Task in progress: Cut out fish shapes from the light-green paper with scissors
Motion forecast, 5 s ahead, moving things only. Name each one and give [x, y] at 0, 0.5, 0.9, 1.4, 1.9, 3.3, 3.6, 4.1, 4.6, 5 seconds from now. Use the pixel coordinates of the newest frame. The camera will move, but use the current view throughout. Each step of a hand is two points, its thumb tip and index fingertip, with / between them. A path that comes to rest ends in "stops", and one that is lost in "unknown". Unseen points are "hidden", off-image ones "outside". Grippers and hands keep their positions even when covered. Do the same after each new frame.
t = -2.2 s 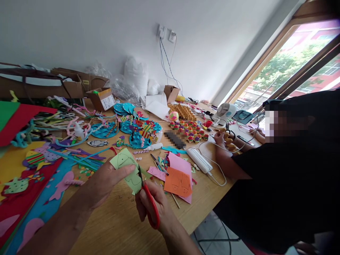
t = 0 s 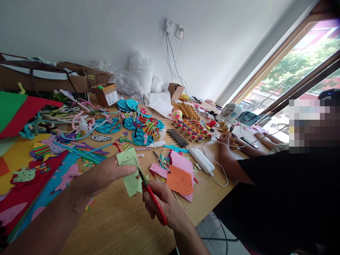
light-green paper with fish outline: [130, 171] [129, 172] [130, 169] [130, 168] [135, 166] [136, 167] stops
left hand: [138, 168]/[136, 172] [138, 169]/[137, 173] [140, 166]/[136, 168] [141, 164]/[137, 166] [145, 162]/[141, 166] [146, 164]/[142, 168] [147, 164]/[142, 168] [146, 166]/[142, 170] [146, 164]/[143, 168] [148, 164]/[145, 167]
right hand: [140, 188]/[149, 204] [140, 190]/[151, 204] [139, 190]/[149, 203] [140, 186]/[147, 201] [145, 183]/[140, 198] [145, 180]/[144, 197] [146, 181]/[145, 197] [141, 182]/[146, 198] [143, 179]/[145, 197] [146, 180]/[145, 195]

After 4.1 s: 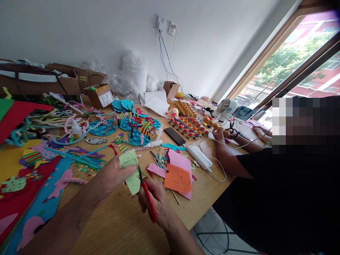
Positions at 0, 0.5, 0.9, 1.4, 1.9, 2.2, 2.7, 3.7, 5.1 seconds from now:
light-green paper with fish outline: [131, 171] [132, 170] [132, 169] [131, 171] [129, 172] [129, 173] [130, 174] [130, 174] [130, 179]

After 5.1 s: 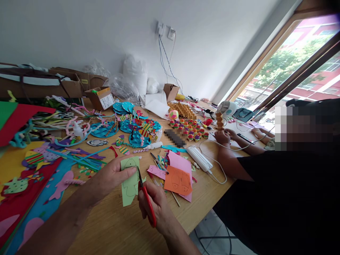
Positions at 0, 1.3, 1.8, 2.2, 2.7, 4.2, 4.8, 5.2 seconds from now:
red-handled scissors: [146, 195] [146, 197] [147, 199] [147, 202] [147, 199] stops
light-green paper with fish outline: [130, 180] [127, 183] [124, 185] [121, 187] [128, 184] [134, 185] stops
left hand: [142, 169]/[135, 172] [138, 170]/[135, 174] [138, 175]/[136, 175] [136, 176]/[133, 178] [139, 169]/[137, 175] [144, 171]/[140, 178] stops
right hand: [136, 189]/[143, 205] [136, 190]/[144, 206] [135, 194]/[145, 208] [135, 196]/[147, 211] [138, 191]/[142, 206] [143, 189]/[141, 204] stops

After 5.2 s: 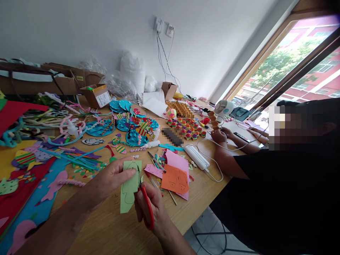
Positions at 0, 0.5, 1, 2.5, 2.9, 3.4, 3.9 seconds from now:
light-green paper with fish outline: [130, 185] [130, 186] [127, 187] [122, 189] [124, 189] [126, 189] [124, 193]
left hand: [139, 170]/[137, 177] [140, 170]/[135, 179] [140, 173]/[136, 180] [138, 170]/[131, 178] [138, 168]/[131, 177] [139, 168]/[134, 178] [139, 174]/[131, 182]

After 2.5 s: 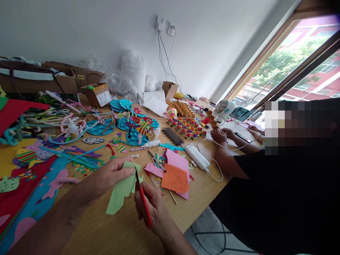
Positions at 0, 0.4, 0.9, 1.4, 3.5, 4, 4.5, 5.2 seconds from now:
red-handled scissors: [143, 198] [144, 197] [145, 197] [145, 200] [141, 140] [135, 168] [134, 177] [136, 177]
light-green paper with fish outline: [123, 188] [125, 188] [127, 188] [125, 192] [102, 134] [93, 138] [96, 138] [97, 138]
right hand: [135, 187]/[139, 204] [136, 187]/[139, 203] [139, 188]/[139, 204] [138, 191]/[138, 207] [124, 140]/[130, 140] [123, 162]/[131, 174] [122, 172]/[131, 183] [123, 171]/[133, 184]

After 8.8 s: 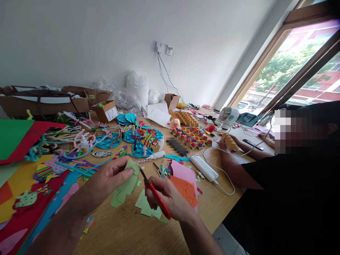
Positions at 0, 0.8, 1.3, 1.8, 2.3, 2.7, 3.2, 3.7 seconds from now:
red-handled scissors: [154, 192] [154, 192] [154, 193] [154, 193] [155, 195] [155, 196] [154, 197] [156, 200]
light-green paper with fish outline: [125, 184] [127, 187] [128, 188] [131, 188] [134, 190] [132, 190] [131, 192] [129, 196]
left hand: [136, 170]/[129, 178] [137, 170]/[131, 180] [139, 170]/[132, 180] [141, 170]/[135, 180] [141, 170]/[136, 181] [141, 171]/[137, 183] [141, 173]/[136, 184] [142, 175]/[136, 184]
right hand: [144, 191]/[152, 199] [142, 187]/[151, 200] [139, 191]/[153, 202] [144, 187]/[149, 201] [145, 188]/[148, 202] [146, 190]/[149, 204] [145, 190]/[149, 206] [142, 196]/[153, 209]

